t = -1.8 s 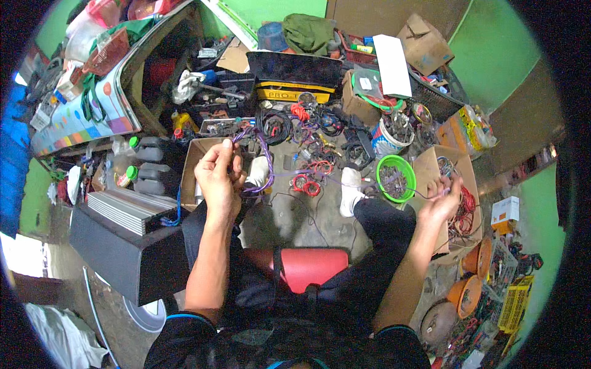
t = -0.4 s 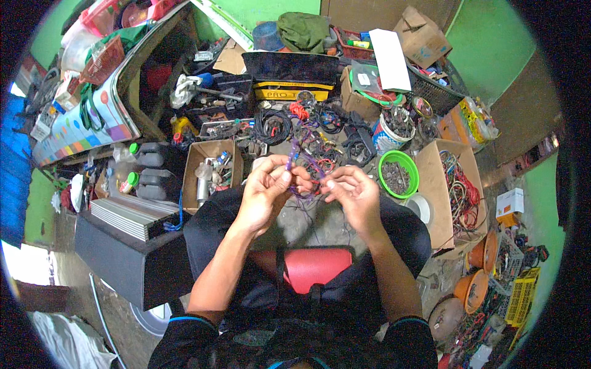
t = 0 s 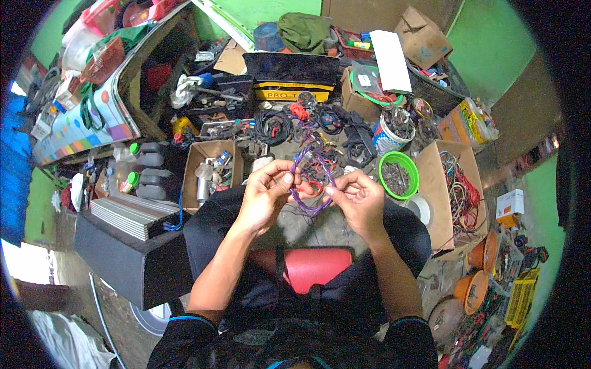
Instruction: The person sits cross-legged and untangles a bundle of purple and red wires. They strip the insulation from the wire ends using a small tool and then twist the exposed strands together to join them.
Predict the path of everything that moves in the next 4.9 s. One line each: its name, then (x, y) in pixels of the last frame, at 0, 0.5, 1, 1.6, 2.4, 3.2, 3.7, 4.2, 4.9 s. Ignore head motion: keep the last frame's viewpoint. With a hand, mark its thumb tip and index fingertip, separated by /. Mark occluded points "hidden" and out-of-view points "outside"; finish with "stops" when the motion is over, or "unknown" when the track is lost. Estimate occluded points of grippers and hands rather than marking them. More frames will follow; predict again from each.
purple wire coil with attached yellow probe: (313, 181) (314, 181) (308, 183) (311, 185) (306, 181) (310, 174) (315, 215) (295, 197) (304, 198)
left hand: (294, 174)/(300, 171) (299, 180)/(301, 178) (292, 178)/(295, 176) (293, 178)/(295, 176) (283, 174)/(284, 172) (289, 175)/(286, 160) (317, 199)/(321, 184) (292, 179)/(289, 174) (308, 185)/(308, 178)
right hand: (330, 190)/(336, 186) (336, 185)/(340, 177) (330, 194)/(323, 179) (336, 200)/(319, 188) (320, 216)/(313, 198) (333, 195)/(327, 195) (333, 199)/(326, 196) (343, 189)/(347, 186) (322, 198)/(327, 197)

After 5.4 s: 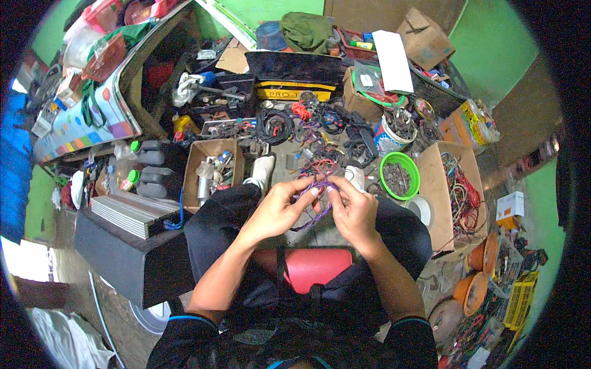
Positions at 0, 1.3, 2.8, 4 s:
purple wire coil with attached yellow probe: (312, 203) (320, 196) (323, 206) (317, 218)
left hand: (316, 195)/(321, 182) (296, 202)/(322, 197) (309, 199)/(308, 193) (307, 184)/(304, 165)
right hand: (330, 190)/(331, 181) (336, 186)/(336, 183) (335, 186)/(333, 186) (325, 199)/(324, 201)

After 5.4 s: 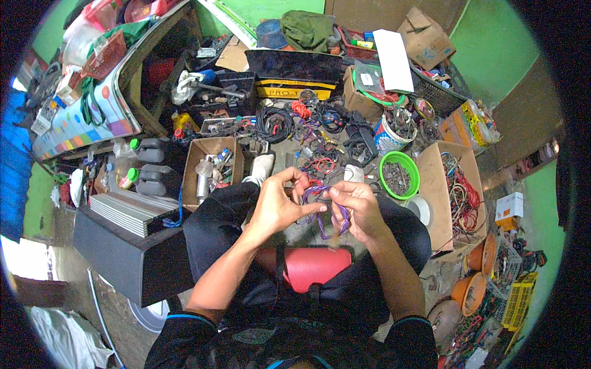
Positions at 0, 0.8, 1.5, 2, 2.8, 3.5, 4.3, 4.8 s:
purple wire coil with attached yellow probe: (326, 207) (342, 171) (327, 196) (330, 197) (359, 176) (357, 175) (329, 212) (317, 197)
left hand: (318, 203)/(307, 191) (222, 143)/(211, 133) (318, 206)/(320, 191) (305, 200)/(298, 195) (276, 177)/(270, 184) (286, 204)/(286, 203) (317, 189)/(319, 198) (288, 161)/(296, 173)
right hand: (334, 189)/(326, 195) (379, 163)/(371, 166) (348, 177)/(341, 180) (351, 176)/(343, 181) (404, 162)/(399, 161) (383, 165)/(381, 161) (347, 185)/(342, 177) (338, 198)/(341, 173)

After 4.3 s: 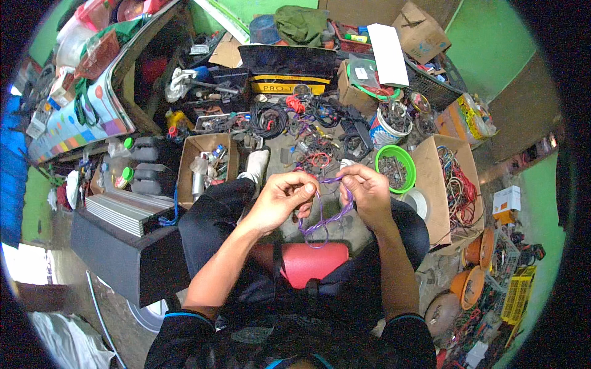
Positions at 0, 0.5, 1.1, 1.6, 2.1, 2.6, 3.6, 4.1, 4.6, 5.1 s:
purple wire coil with attached yellow probe: (325, 207) (312, 192) (330, 192) (302, 190) (306, 194) (296, 172) (307, 177) (315, 190) (325, 192) (309, 189)
left hand: (312, 183)/(314, 193) (282, 155)/(290, 168) (325, 212)/(330, 193) (292, 173)/(289, 167) (300, 175)/(296, 173) (268, 155)/(267, 159) (283, 159)/(288, 146) (292, 187)/(303, 159) (306, 198)/(300, 195) (301, 177)/(287, 183)
right hand: (342, 179)/(337, 171) (334, 192)/(336, 167) (349, 179)/(351, 163) (337, 195)/(339, 192) (334, 188)/(326, 187) (423, 157)/(419, 156) (340, 191)/(329, 178) (333, 206)/(338, 199) (347, 175)/(348, 167) (359, 189)/(355, 182)

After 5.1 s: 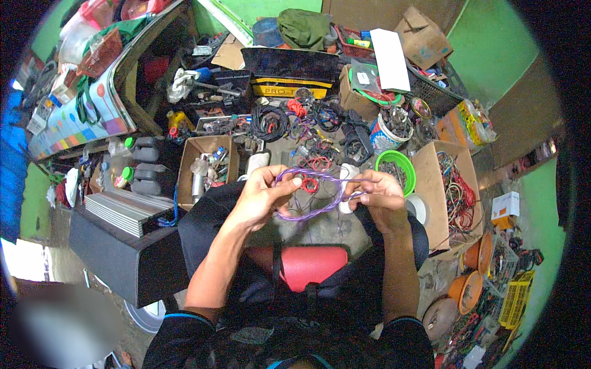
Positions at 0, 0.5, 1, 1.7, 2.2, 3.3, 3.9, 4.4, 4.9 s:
purple wire coil with attached yellow probe: (309, 193) (289, 181) (291, 176) (315, 187) (331, 199) (284, 189) (296, 184) (294, 186) (311, 193)
left hand: (301, 181)/(288, 187) (265, 153)/(267, 172) (265, 156)/(273, 159) (296, 175)/(298, 167) (307, 188)/(318, 185) (268, 184)/(266, 186) (284, 169)/(285, 170) (282, 168)/(281, 168) (300, 176)/(300, 173)
right hand: (359, 194)/(356, 187) (405, 173)/(411, 176) (355, 205)/(350, 189) (320, 210)/(316, 203) (349, 183)/(363, 176) (432, 162)/(434, 163) (360, 180)/(359, 169) (350, 198)/(347, 193) (318, 220)/(316, 215)

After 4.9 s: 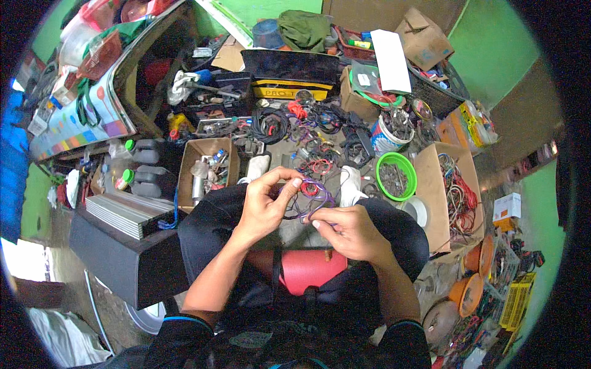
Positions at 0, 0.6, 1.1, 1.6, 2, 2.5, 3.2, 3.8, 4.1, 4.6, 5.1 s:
purple wire coil with attached yellow probe: (310, 198) (310, 188) (333, 198) (335, 194) (323, 194) (313, 191) (323, 202) (302, 192) (295, 183) (312, 207) (315, 200)
left hand: (300, 181)/(300, 177) (300, 183)/(298, 178) (324, 202)/(327, 194) (325, 201)/(322, 194) (317, 198)/(317, 190) (313, 195)/(311, 188) (311, 204)/(311, 198) (293, 178)/(293, 188) (277, 165)/(277, 172) (303, 187)/(302, 191) (307, 189)/(309, 185)
right hand: (318, 225)/(315, 220) (333, 198)/(328, 198) (331, 192)/(326, 195) (328, 198)/(327, 188) (327, 200)/(319, 189) (342, 200)/(336, 186) (401, 195)/(374, 187) (418, 175)/(418, 158) (367, 230)/(336, 200) (333, 200)/(333, 191) (329, 197)/(331, 191)

